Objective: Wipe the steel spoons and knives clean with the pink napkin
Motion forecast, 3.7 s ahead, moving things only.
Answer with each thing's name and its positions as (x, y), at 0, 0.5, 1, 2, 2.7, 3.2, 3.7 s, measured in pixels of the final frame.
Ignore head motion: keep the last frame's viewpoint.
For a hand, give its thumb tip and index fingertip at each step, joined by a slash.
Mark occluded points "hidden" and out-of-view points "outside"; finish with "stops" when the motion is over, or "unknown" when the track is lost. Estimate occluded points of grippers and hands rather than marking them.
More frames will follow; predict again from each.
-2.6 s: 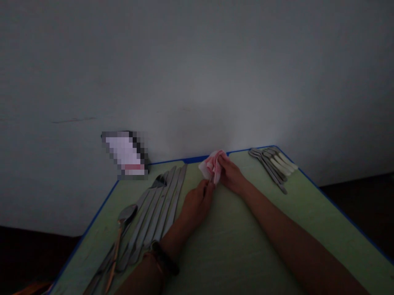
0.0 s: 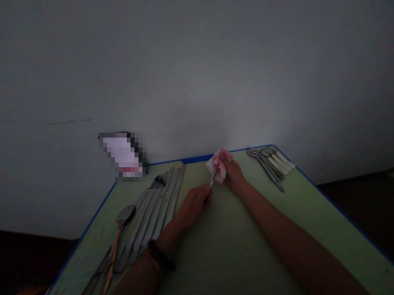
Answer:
pink and white napkin: (219, 165) (220, 163) (217, 167) (219, 165) (215, 168) (216, 187) (215, 189)
steel spoon: (214, 177) (216, 178) (213, 174) (216, 179) (215, 166) (202, 178) (199, 184)
left hand: (208, 187)/(207, 203) (215, 190)/(213, 204) (214, 189)/(213, 201) (216, 196)/(211, 213) (206, 180)/(210, 193) (195, 174)/(198, 179) (195, 179)/(194, 178)
right hand: (221, 154)/(218, 157) (223, 152)/(218, 158) (221, 155)/(216, 164) (220, 155)/(218, 158) (216, 155)/(213, 160) (206, 181)/(208, 186) (204, 186)/(204, 190)

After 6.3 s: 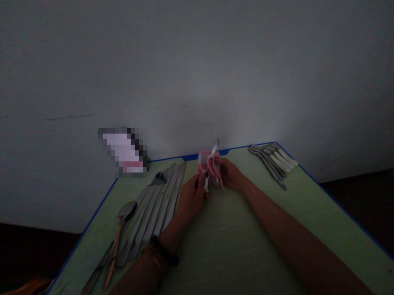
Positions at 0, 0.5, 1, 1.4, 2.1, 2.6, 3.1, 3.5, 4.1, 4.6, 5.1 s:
pink and white napkin: (210, 166) (210, 167) (211, 171) (220, 163) (211, 170) (214, 167) (213, 168) (213, 168) (213, 168) (216, 165) (227, 159)
steel spoon: (209, 165) (206, 165) (210, 164) (214, 168) (208, 166) (212, 166) (211, 165) (211, 166) (210, 166) (212, 168) (217, 172)
left hand: (205, 175)/(208, 187) (207, 177)/(210, 184) (208, 177)/(212, 184) (211, 180)/(211, 194) (210, 178)/(211, 189) (210, 178)/(210, 191) (209, 178)/(211, 191) (216, 183)/(213, 184) (211, 180)/(211, 191) (210, 180)/(212, 189) (212, 185)/(212, 198)
right hand: (214, 159)/(210, 162) (209, 169)/(207, 166) (207, 168)/(203, 169) (221, 151)/(217, 154) (207, 171)/(202, 170) (212, 163)/(207, 164) (209, 166)/(205, 166) (209, 166)/(205, 165) (210, 166)/(204, 166) (213, 160)/(208, 162) (231, 146)/(224, 150)

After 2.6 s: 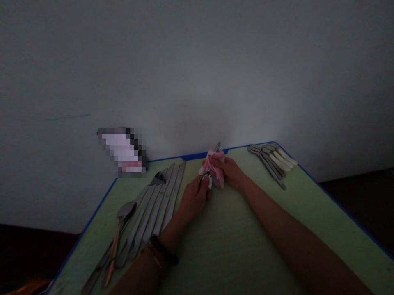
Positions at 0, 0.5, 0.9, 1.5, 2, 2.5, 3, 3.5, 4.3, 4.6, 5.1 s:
pink and white napkin: (214, 166) (213, 167) (212, 167) (212, 168) (215, 165) (226, 158) (210, 168) stops
steel spoon: (211, 166) (211, 165) (210, 166) (210, 165) (212, 167) (217, 171) (209, 164) stops
left hand: (209, 178)/(210, 191) (209, 178)/(210, 191) (216, 183)/(213, 183) (210, 179)/(211, 191) (210, 180)/(211, 189) (212, 184)/(212, 198) (207, 177)/(209, 186) stops
right hand: (211, 162)/(207, 163) (209, 165)/(204, 166) (209, 166)/(205, 165) (209, 165)/(204, 165) (212, 160)/(208, 161) (230, 145)/(224, 149) (205, 173)/(199, 168) (204, 174)/(201, 169) stops

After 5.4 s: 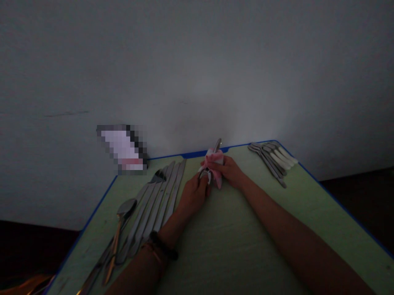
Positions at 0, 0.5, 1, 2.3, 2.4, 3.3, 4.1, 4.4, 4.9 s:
pink and white napkin: (213, 166) (215, 163) (214, 164) (229, 154) (221, 157) (218, 161) (219, 164) stops
steel spoon: (212, 161) (212, 163) (211, 164) (212, 166) (205, 161) (209, 170) (254, 159) stops
left hand: (208, 175)/(208, 188) (207, 174)/(211, 187) (207, 173)/(211, 181) (206, 176)/(210, 181) (201, 172)/(206, 176) (207, 174)/(209, 170) (223, 190)/(225, 172) (223, 190)/(224, 175) (222, 190)/(224, 177)
right hand: (209, 166)/(205, 163) (211, 161)/(208, 160) (211, 162)/(207, 160) (229, 146)/(227, 147) (219, 152)/(224, 145) (221, 171)/(216, 167) (259, 171)/(251, 158) (256, 169)/(251, 163) (258, 165)/(255, 160)

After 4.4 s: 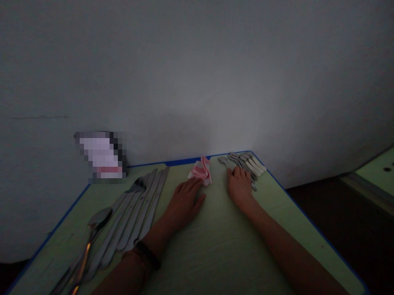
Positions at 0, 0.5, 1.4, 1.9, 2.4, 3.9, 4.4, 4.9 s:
steel spoon: (89, 243) (89, 243) (89, 243) (86, 242) (84, 241) (181, 195) (188, 184) (188, 180)
left hand: (203, 196)/(205, 182) (203, 196)/(205, 184) (195, 191)/(198, 187) unknown
right hand: (233, 176)/(229, 171) (235, 173)/(233, 168) (209, 175)/(206, 161) (201, 173)/(199, 161) (202, 172)/(200, 161) (211, 166)/(209, 158) (209, 166)/(211, 164) (204, 172)/(205, 170)

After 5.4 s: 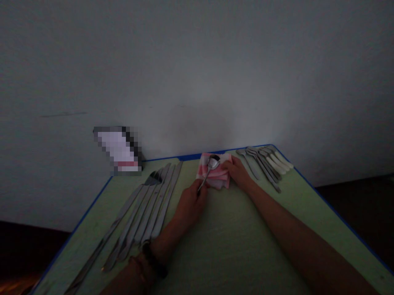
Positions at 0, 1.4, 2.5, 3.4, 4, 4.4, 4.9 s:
right hand: (223, 166)/(222, 166) (224, 165)/(224, 161) (227, 163)/(226, 157) (220, 162)/(218, 159) (217, 171)/(214, 163) stops

